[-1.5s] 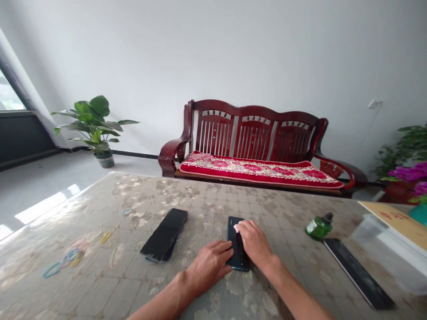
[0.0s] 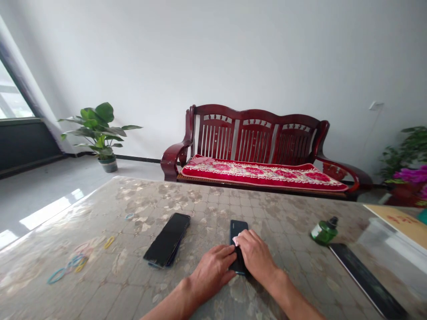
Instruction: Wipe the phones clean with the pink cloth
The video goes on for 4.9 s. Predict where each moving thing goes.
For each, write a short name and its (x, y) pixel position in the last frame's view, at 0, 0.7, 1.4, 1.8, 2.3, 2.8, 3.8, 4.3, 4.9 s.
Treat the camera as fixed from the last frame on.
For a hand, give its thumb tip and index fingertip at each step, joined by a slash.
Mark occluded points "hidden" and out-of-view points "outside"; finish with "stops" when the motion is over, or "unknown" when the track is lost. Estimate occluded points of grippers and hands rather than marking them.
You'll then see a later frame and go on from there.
small pink cloth: (236, 240) (242, 240) (242, 235) (242, 242) (243, 248) (243, 248) (244, 242) (242, 245) (246, 252)
left hand: (236, 273)/(239, 263) (236, 272)/(239, 263) (235, 271)/(238, 262) (234, 271)/(239, 261) (235, 277)/(238, 261) (223, 244)/(246, 231) (228, 257)/(227, 237) (221, 264)/(225, 240) (223, 263)/(225, 243)
right hand: (240, 242)/(235, 246) (248, 242)/(240, 245) (247, 236)/(239, 240) (247, 241)/(239, 245) (249, 247)/(241, 252) (250, 249)/(244, 256) (247, 244)/(242, 246) (244, 249)/(237, 249) (250, 257)/(241, 255)

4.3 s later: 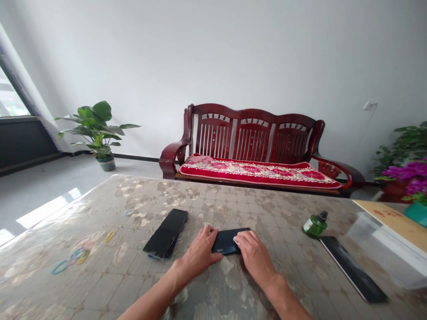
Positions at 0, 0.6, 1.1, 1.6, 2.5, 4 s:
small pink cloth: (237, 238) (241, 245) (239, 243) (243, 238) (236, 237) (248, 231)
right hand: (239, 242)/(233, 242) (245, 249)/(236, 248) (244, 247)/(235, 247) (247, 243)/(238, 242) (241, 239)/(232, 240) (253, 231)/(247, 235)

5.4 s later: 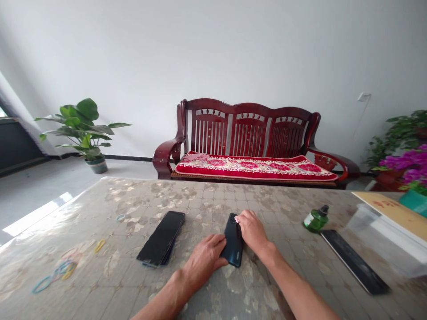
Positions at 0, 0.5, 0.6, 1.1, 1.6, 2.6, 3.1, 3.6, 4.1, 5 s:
small pink cloth: (237, 219) (237, 221) (234, 229) (237, 221) (243, 229) (248, 232) (254, 221) (238, 230) (247, 226) (233, 226)
left hand: (228, 262)/(230, 248) (229, 262)/(229, 247) (229, 260)/(230, 248) (228, 260)/(222, 239) (221, 264)/(219, 238) (219, 265)/(219, 235) (220, 234)/(222, 232) (224, 235)/(226, 237) stops
right hand: (241, 220)/(236, 222) (241, 223)/(235, 225) (238, 229)/(232, 234) (241, 220)/(235, 222) (246, 227)/(243, 232) (252, 230)/(248, 231) (260, 225)/(254, 219) (242, 234)/(235, 227) (252, 233)/(245, 223) (236, 237)/(228, 229)

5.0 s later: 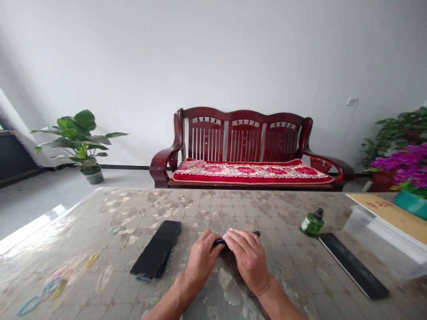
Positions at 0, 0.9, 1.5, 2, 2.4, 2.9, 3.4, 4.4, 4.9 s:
dark blue smartphone: (232, 240) (231, 242) (233, 242) (231, 242) (232, 240) (234, 241) (239, 239) (239, 235) (238, 232)
small pink cloth: (228, 234) (239, 237) (246, 236) (242, 236) (246, 234) (254, 229) (254, 229) (257, 226) (255, 225)
left hand: (222, 243)/(224, 243) (220, 242)/(221, 244) (220, 243)/(221, 244) (219, 242)/(220, 243) (219, 241)/(220, 243) (221, 241)/(222, 244) (240, 238)/(240, 239) (237, 235)/(238, 236) (234, 233)/(235, 234)
right hand: (232, 245)/(223, 237) (244, 242)/(236, 236) (251, 239)/(242, 235) (247, 240)/(238, 235) (251, 237)/(243, 233) (258, 232)/(252, 226) (258, 234)/(253, 226) (262, 233)/(255, 223) (260, 232)/(254, 222)

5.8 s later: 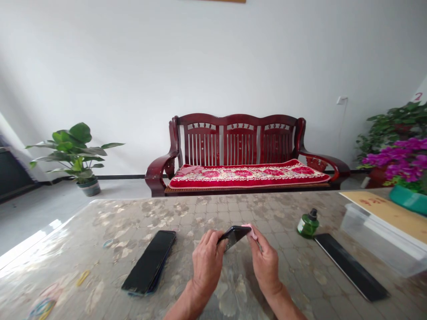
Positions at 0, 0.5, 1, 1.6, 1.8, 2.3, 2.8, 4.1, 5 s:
dark blue smartphone: (233, 236) (230, 241) (228, 242) (215, 253) (215, 254) (214, 250) stops
small pink cloth: (250, 229) (247, 236) (238, 236) (218, 250) (219, 250) (219, 242) (229, 240) (219, 241) (224, 240)
left hand: (222, 237)/(224, 237) (221, 240)/(223, 239) (225, 237)/(224, 238) (212, 257)/(212, 257) (212, 258)/(211, 259) (205, 250)/(206, 255) (205, 251)/(205, 254) stops
right hand: (249, 237)/(249, 226) (241, 238)/(240, 230) (236, 240)/(230, 234) (220, 252)/(215, 246) (222, 249)/(217, 245) (223, 245)/(215, 238) (236, 245)/(226, 238) (224, 248)/(217, 241) (233, 241)/(224, 243)

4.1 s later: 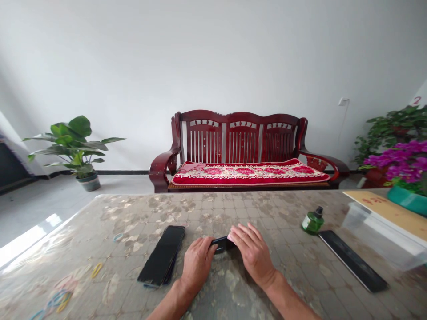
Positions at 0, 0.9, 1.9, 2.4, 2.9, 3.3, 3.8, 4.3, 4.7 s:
small pink cloth: (231, 236) (236, 235) (238, 232) (218, 242) (243, 230) (234, 234) (217, 240) (234, 234) (241, 229)
right hand: (236, 243)/(228, 236) (244, 236)/(236, 238) (241, 235)/(236, 233) (222, 244)/(215, 243) (247, 232)/(241, 231) (239, 235)/(232, 234) (221, 242)/(215, 242) (239, 236)/(232, 235) (246, 230)/(239, 229)

